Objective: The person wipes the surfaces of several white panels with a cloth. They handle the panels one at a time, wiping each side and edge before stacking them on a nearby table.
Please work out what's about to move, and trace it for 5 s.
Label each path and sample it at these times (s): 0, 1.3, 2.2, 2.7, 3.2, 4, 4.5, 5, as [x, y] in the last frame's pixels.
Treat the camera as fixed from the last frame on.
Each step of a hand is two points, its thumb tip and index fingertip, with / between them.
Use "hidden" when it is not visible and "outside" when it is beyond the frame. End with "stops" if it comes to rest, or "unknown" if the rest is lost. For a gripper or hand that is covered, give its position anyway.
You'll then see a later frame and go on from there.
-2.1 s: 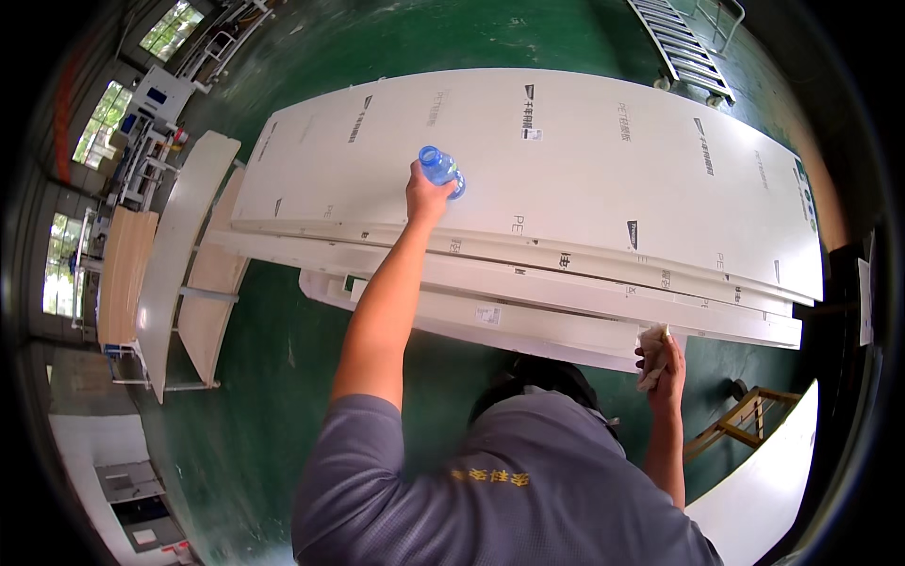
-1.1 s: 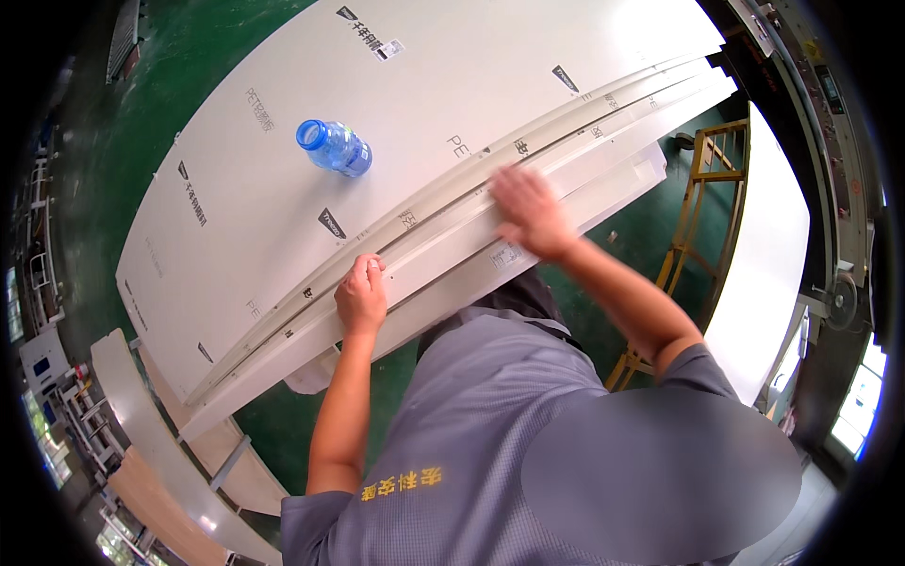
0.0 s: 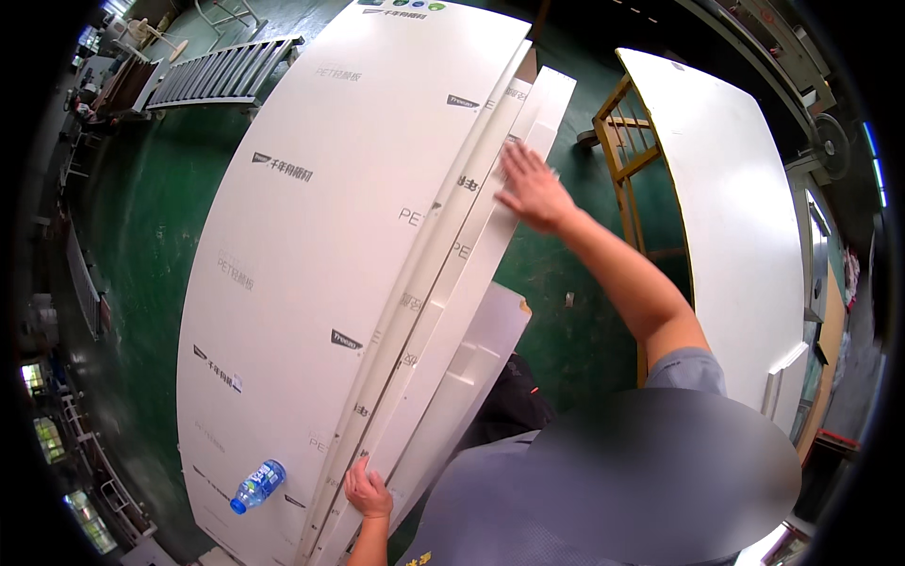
white wiping cloth: [518, 167] [382, 451] [342, 525] outside outside outside [354, 514] [375, 526]
long narrow white panel: [436, 354] [398, 416] [383, 462] [336, 546] [320, 560] [330, 555] [371, 473] [397, 417]
left hand: [375, 472]/[364, 459] [389, 541]/[373, 533] outside outside outside outside outside outside
right hand: [494, 194]/[506, 149] [385, 475]/[353, 444] [361, 533]/[325, 521] outside outside outside [367, 518]/[343, 511] [369, 517]/[357, 516]

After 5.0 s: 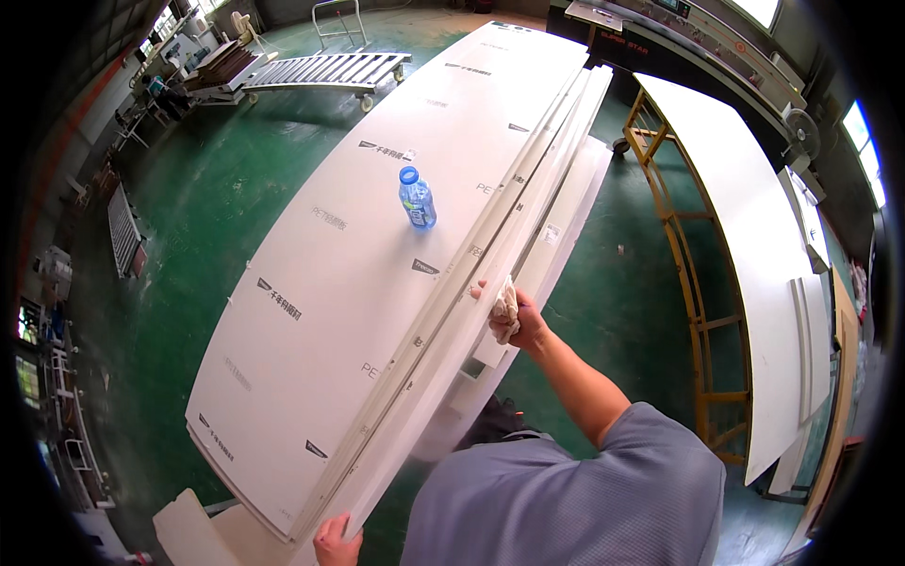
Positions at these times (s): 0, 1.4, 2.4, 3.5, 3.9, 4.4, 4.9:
white wiping cloth: [505, 310] [407, 443] [321, 531] [427, 374] [423, 362] [510, 222] [535, 181]
long narrow white panel: [506, 262] [464, 317] [332, 509] [430, 366] [489, 253] [489, 260] [518, 224]
left hand: [362, 534]/[345, 517] [344, 507]/[326, 497] outside/[324, 564] outside [390, 421]/[365, 408] [452, 344]/[425, 331] [510, 275]/[473, 264]
right hand: [504, 287]/[488, 292] [412, 469]/[383, 437] [351, 554]/[314, 544] [451, 389]/[413, 369] [427, 381]/[401, 369] [522, 237]/[489, 219] [532, 212]/[521, 178]

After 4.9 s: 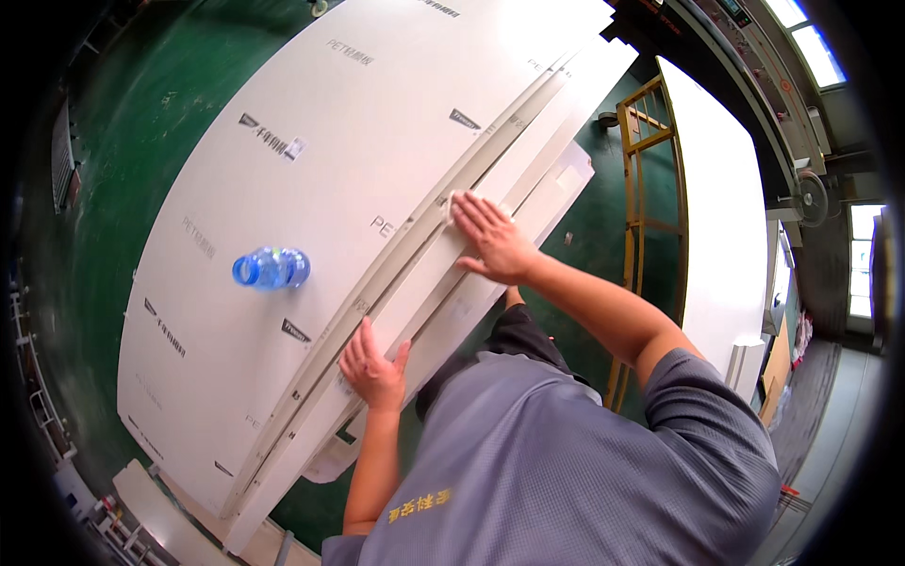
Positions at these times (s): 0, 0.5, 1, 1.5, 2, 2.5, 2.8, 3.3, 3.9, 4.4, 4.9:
white wiping cloth: [474, 215] [595, 62] [578, 81] [536, 165] [607, 192] [718, 332] [715, 362] [737, 324] [714, 314] [674, 251] [630, 148]
long narrow white panel: [431, 276] [554, 115] [574, 101] [550, 182] [705, 211] [733, 284] [748, 318] [756, 302] [735, 272] [731, 184] [731, 184]
left hand: [407, 340]/[365, 320] [386, 369]/[328, 355] [376, 376]/[323, 359] [323, 429]/[291, 403] [243, 474]/[191, 471] [633, 72]/[663, 56] [738, 194]/[748, 200] [747, 267]/[761, 267] [576, 259]/[560, 245] [630, 282]/[617, 271] [455, 298]/[426, 288]
right hand: [456, 261]/[456, 205] [579, 66]/[589, 50] [558, 91]/[567, 67] [536, 170]/[524, 155] [607, 204]/[603, 170] [716, 333]/[727, 322] [714, 364]/[721, 359] [735, 326]/[741, 324] [709, 315]/[718, 312] [681, 245]/[673, 239] [634, 157]/[633, 133]

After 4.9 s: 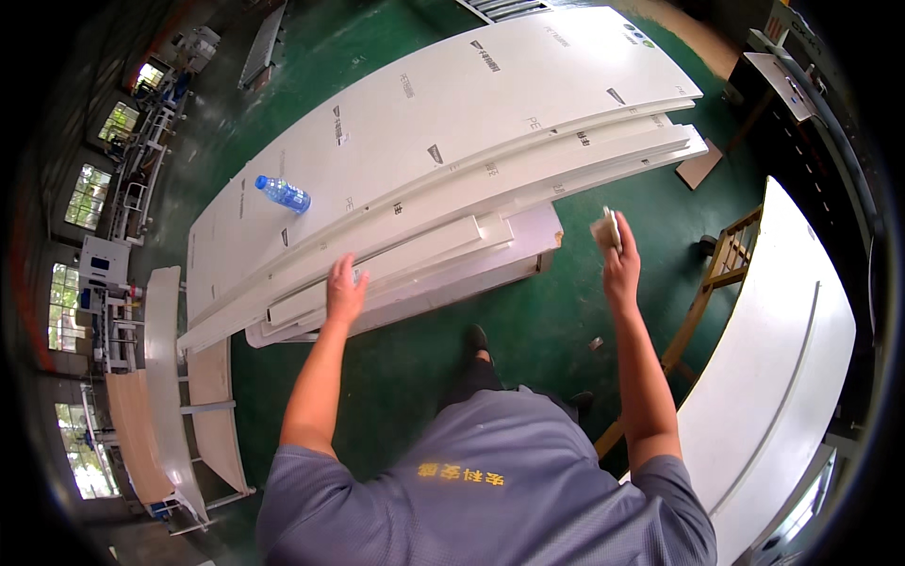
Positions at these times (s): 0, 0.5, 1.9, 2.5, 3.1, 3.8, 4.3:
white wiping cloth: [607, 231] [442, 227] [460, 217] [446, 218] [671, 144] [668, 147] [668, 139]
long narrow white panel: [417, 224] [409, 249] [399, 248] [438, 235] [497, 208] stops
left hand: [365, 273]/[352, 254] [342, 262]/[342, 256] [344, 261]/[344, 254] [388, 242]/[389, 245] [371, 247]/[372, 250] stops
right hand: [611, 244]/[616, 214] [414, 254]/[423, 214] [436, 236]/[454, 194] [415, 248]/[434, 209] [642, 138]/[672, 132] [640, 138]/[669, 131] [645, 132]/[671, 129]

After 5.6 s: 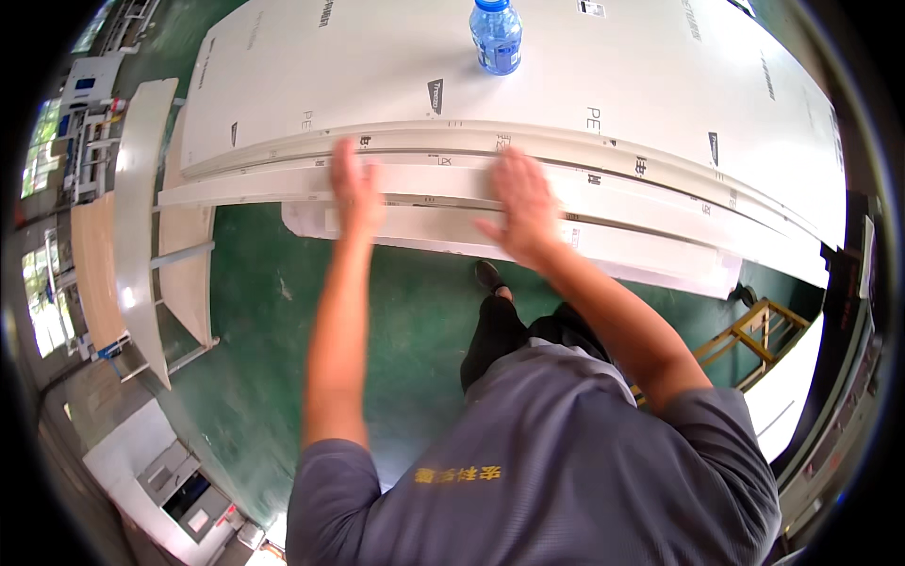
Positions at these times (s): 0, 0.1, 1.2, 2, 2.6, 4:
white wiping cloth: [523, 187] [461, 178] outside outside [627, 192] [716, 233]
long narrow white panel: [559, 188] [549, 187] [504, 209] [496, 204] [488, 199] [501, 206]
left hand: [380, 160]/[357, 135] [331, 166]/[313, 147] [333, 191]/[316, 168] unknown
right hand: [488, 217]/[509, 160] [427, 217]/[441, 157] [467, 2]/outside outside [627, 213]/[630, 179] [697, 224]/[730, 221]

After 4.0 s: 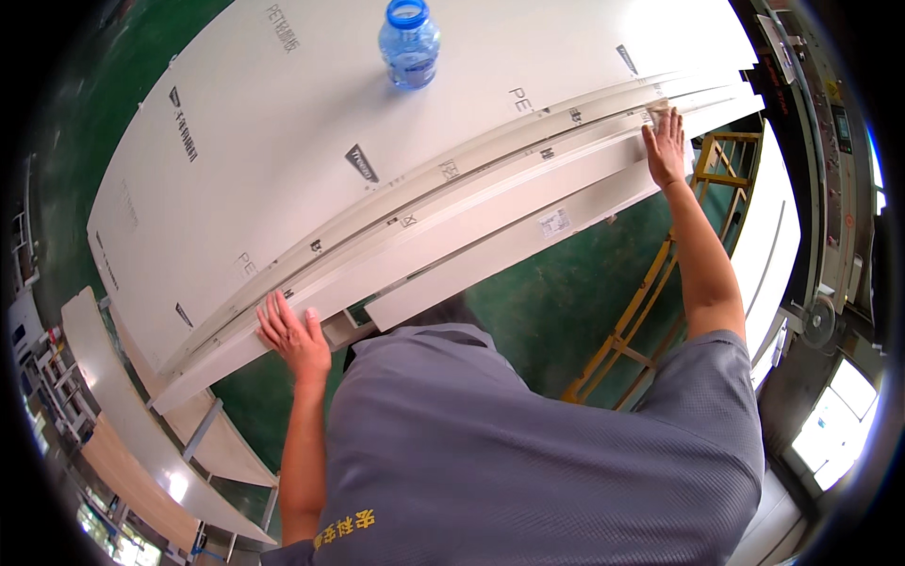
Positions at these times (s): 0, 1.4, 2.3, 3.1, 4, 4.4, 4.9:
white wiping cloth: [662, 125] [361, 257] [358, 242] [186, 365] [157, 385] [166, 384] [168, 394]
long narrow white panel: [481, 219] [358, 288] [310, 305] [210, 376] [180, 395] [178, 400] [185, 396]
left hand: [307, 311]/[276, 291] [219, 372]/[193, 353] [170, 400]/[168, 397] [186, 399]/[174, 380] [187, 390]/[180, 374] stops
right hand: [642, 126]/[666, 107] [345, 273]/[363, 239] [353, 266]/[356, 232] [193, 389]/[177, 359] [174, 405]/[153, 380] [188, 407]/[164, 382] [193, 414]/[168, 392]

